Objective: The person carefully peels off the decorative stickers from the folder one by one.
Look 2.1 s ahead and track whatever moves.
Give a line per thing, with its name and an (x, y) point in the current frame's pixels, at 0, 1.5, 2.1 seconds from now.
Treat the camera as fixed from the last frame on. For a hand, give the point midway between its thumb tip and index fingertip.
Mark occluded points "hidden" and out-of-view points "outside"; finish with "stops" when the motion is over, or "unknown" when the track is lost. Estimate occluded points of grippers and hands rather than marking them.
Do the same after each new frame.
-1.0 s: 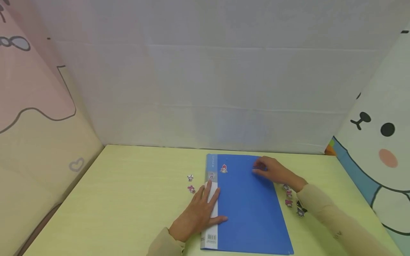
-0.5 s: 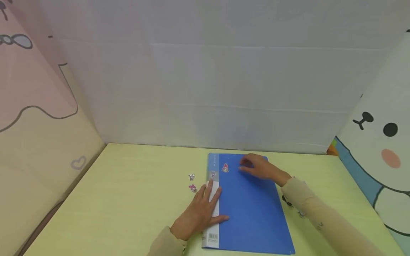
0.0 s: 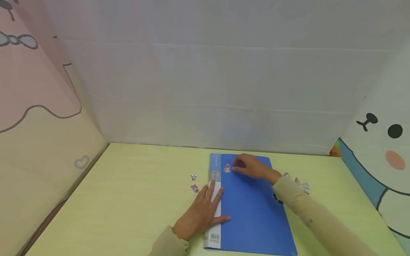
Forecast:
pink cartoon character sticker: (227, 169) (227, 169) (236, 168)

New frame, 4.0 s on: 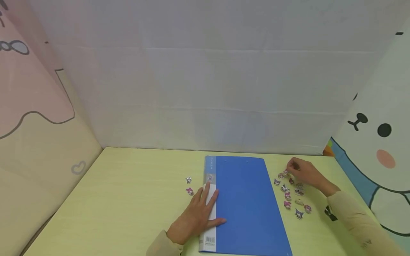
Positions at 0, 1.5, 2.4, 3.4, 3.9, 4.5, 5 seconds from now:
small pale pink and white sticker: (210, 178) (210, 178) (210, 178) (210, 178) (211, 179) (223, 178) (236, 180)
right hand: (286, 169) (271, 166) (235, 169) (210, 177) (211, 176) (224, 176) (237, 177)

